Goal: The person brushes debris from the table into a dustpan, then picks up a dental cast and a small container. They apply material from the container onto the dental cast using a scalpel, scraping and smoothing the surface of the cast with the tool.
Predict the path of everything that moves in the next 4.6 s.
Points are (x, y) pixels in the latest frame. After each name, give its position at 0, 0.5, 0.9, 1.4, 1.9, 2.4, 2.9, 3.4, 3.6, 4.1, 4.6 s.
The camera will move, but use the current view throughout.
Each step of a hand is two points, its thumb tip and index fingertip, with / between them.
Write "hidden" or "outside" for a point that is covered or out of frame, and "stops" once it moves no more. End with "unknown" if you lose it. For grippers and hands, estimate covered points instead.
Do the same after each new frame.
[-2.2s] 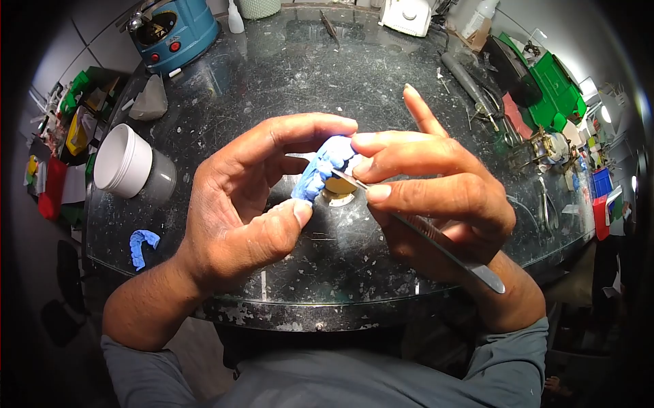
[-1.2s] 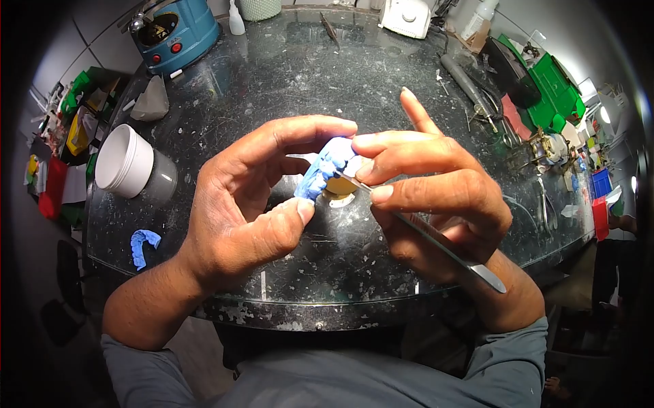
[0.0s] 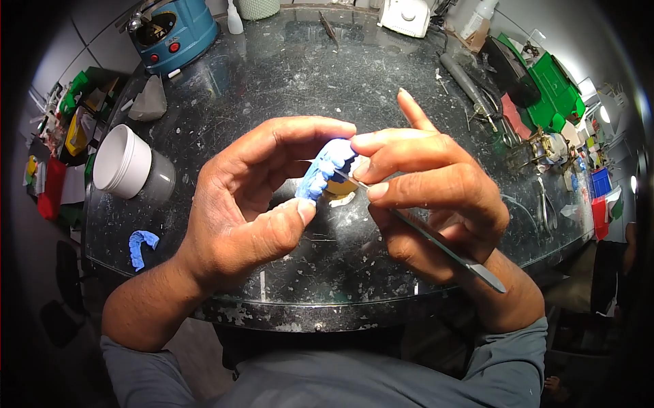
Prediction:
blue dental cast: (325, 167) (327, 166) (326, 166) (327, 164) (296, 120) (296, 122) (297, 122) (298, 123) (298, 123) (316, 142) (316, 123)
metal scalpel: (420, 227) (422, 227) (421, 227) (417, 228) (424, 141) (422, 144) (421, 141) (420, 143) (422, 141) (441, 178) (444, 177)
left hand: (324, 211)/(335, 122) (322, 209)/(335, 123) (321, 208)/(334, 122) (322, 203)/(333, 123) (284, 146)/(286, 94) (284, 152)/(287, 95) (286, 155)/(286, 95) (287, 155)/(287, 94) (286, 156)/(286, 94) (242, 134)/(335, 121) (286, 174)/(318, 92)
right hand: (382, 208)/(388, 192) (384, 208)/(387, 191) (381, 208)/(383, 192) (378, 208)/(384, 193) (380, 135)/(374, 140) (375, 134)/(374, 146) (379, 133)/(373, 143) (374, 137)/(372, 149) (382, 131)/(374, 140) (417, 186)/(415, 135) (413, 178)/(423, 143)

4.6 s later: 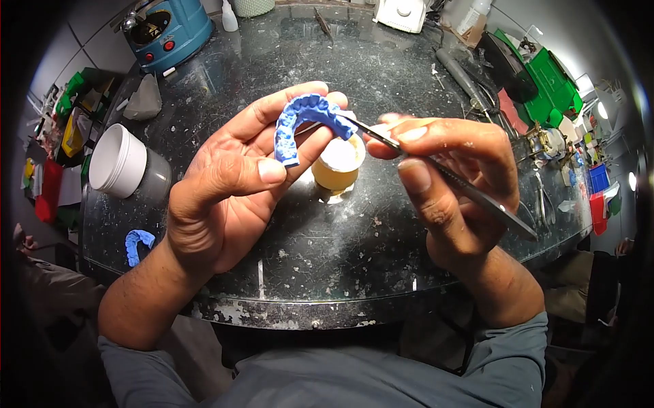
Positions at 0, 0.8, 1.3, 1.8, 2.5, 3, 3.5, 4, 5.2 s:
blue dental cast: (309, 116) (310, 124) (317, 124) (322, 129) (325, 138) stops
metal scalpel: (439, 169) (439, 163) (440, 171) (432, 182) (427, 189) (429, 188) (431, 188) (430, 193) (430, 194)
left hand: (278, 168)/(311, 87) (309, 182)/(316, 93) (298, 139)/(316, 90) (321, 176)/(326, 98) (326, 192)/(322, 106) (328, 189)/(322, 105) (330, 192)/(323, 106) (331, 189)/(321, 105) (327, 187)/(317, 104)
right hand: (408, 170)/(417, 135) (414, 155)/(419, 122) (411, 160)/(415, 123) (401, 167)/(411, 135) (389, 175)/(405, 154) (395, 177)/(409, 154) (397, 170)/(407, 148) (393, 172)/(401, 153) (393, 173)/(396, 152)

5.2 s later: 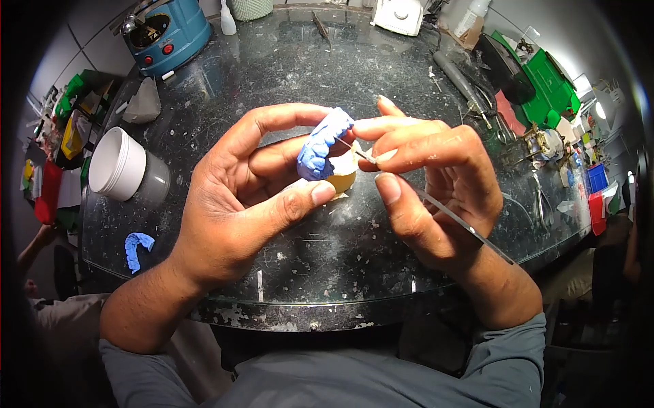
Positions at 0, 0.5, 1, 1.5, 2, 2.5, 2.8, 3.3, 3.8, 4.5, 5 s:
blue dental cast: (322, 143) (321, 141) (316, 156) (315, 161) (318, 163) (319, 169) (323, 164) (282, 132) (286, 109) (301, 122) (297, 120)
metal scalpel: (426, 197) (416, 200) (433, 166) (418, 170) (437, 168) (433, 177) (447, 159) (433, 132) (425, 129) (419, 131) (420, 129)
left hand: (325, 191)/(315, 108) (324, 191)/(315, 106) (303, 162)/(320, 117) (304, 167)/(312, 113) (309, 171)/(317, 110) (308, 178)/(316, 113) (300, 169)/(318, 113) (253, 113)/(299, 109) (253, 117)/(281, 82) (300, 161)/(291, 90) (296, 159)/(292, 90)
right hand: (390, 176)/(392, 156) (384, 184)/(392, 162) (390, 185)/(381, 123) (350, 195)/(346, 149) (352, 202)/(396, 168) (355, 197)/(411, 189) (367, 185)/(417, 157) (416, 114)/(399, 82) (385, 122)/(384, 135) (376, 123)/(380, 143) (394, 115)/(386, 126)

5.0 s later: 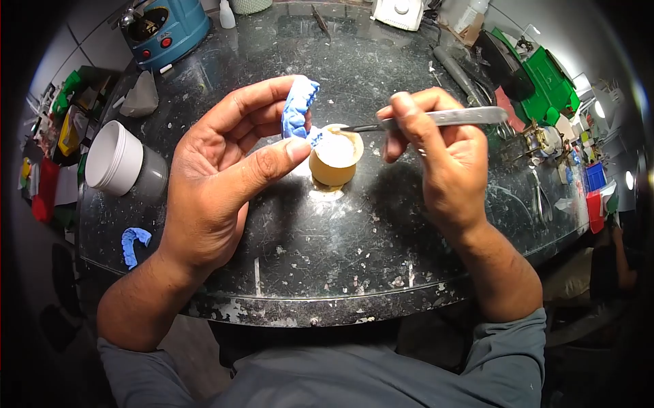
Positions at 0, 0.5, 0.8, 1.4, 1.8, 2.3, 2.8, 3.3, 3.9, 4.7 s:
blue dental cast: (298, 110) (317, 129) (320, 133) (320, 134) (320, 133) (310, 142) (307, 168) (318, 188) (325, 168) (325, 133)
metal scalpel: (422, 120) (423, 177) (426, 181) (427, 181) (426, 182) (439, 185) (420, 167) (422, 166) (466, 136) (421, 199)
left hand: (297, 149)/(293, 80) (310, 172)/(321, 99) (313, 176)/(324, 106) (313, 175)/(327, 108) (315, 176)/(325, 105) (290, 159)/(326, 115) (282, 173)/(333, 144) (295, 199)/(334, 178) (305, 190)/(342, 148) (325, 180)/(325, 101)
right hand: (397, 106)/(388, 117) (386, 179)/(397, 141) (394, 181)/(405, 149) (392, 180)/(405, 150) (390, 179)/(401, 151) (407, 180)/(414, 146) (387, 255)/(393, 180) (391, 245)/(399, 188) (502, 159)/(443, 69) (397, 176)/(387, 164)

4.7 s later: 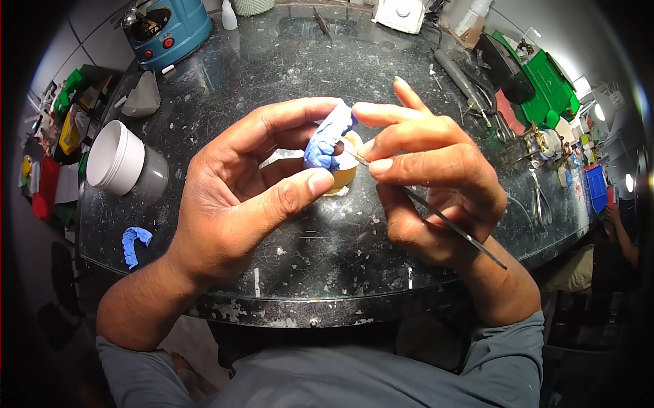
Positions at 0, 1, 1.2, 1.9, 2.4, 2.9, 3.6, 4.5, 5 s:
blue dental cast: (327, 136) (325, 137) (324, 138) (326, 139) (326, 138) (326, 140) (314, 126) (305, 135) (316, 148)
metal scalpel: (421, 202) (416, 198) (422, 198) (423, 198) (421, 202) (464, 182) (465, 173) (429, 172) (436, 178)
right hand: (398, 178)/(388, 167) (379, 169)/(380, 167) (385, 173)/(386, 168) (391, 179)/(387, 170) (391, 179)/(384, 170) (433, 172)/(390, 126) (425, 151)/(400, 117) (348, 194)/(350, 147) (349, 186)/(349, 159)

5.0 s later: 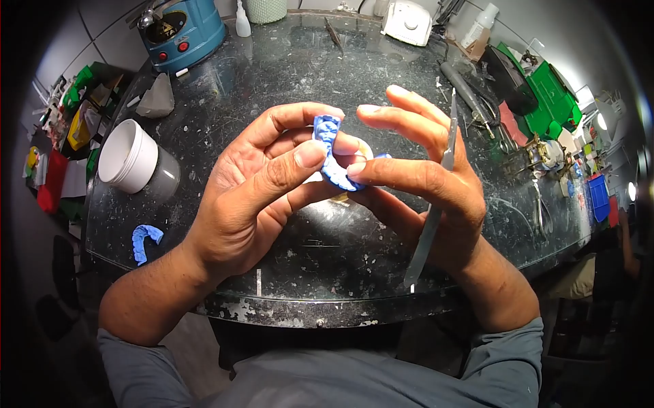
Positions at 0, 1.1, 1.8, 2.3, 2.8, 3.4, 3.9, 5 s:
blue dental cast: (332, 156) (319, 183) (334, 168) (346, 141) (358, 136) (355, 140) (358, 147) (291, 203)
metal scalpel: (440, 187) (465, 188) (455, 183) (461, 180) (470, 182) (470, 187) (474, 194) (403, 237)
left hand: (307, 144)/(329, 111) (290, 188)/(356, 131) (286, 155)/(351, 133) (293, 155)/(349, 122) (291, 142)/(341, 118) (277, 125)/(342, 113) (283, 126)/(343, 117) (303, 129)/(326, 193)
right hand: (360, 192)/(363, 167) (377, 194)/(399, 144) (377, 182)/(389, 142) (386, 169)/(404, 135) (390, 174)/(418, 137) (379, 189)/(415, 149) (373, 207)/(413, 163) (350, 227)/(348, 212)

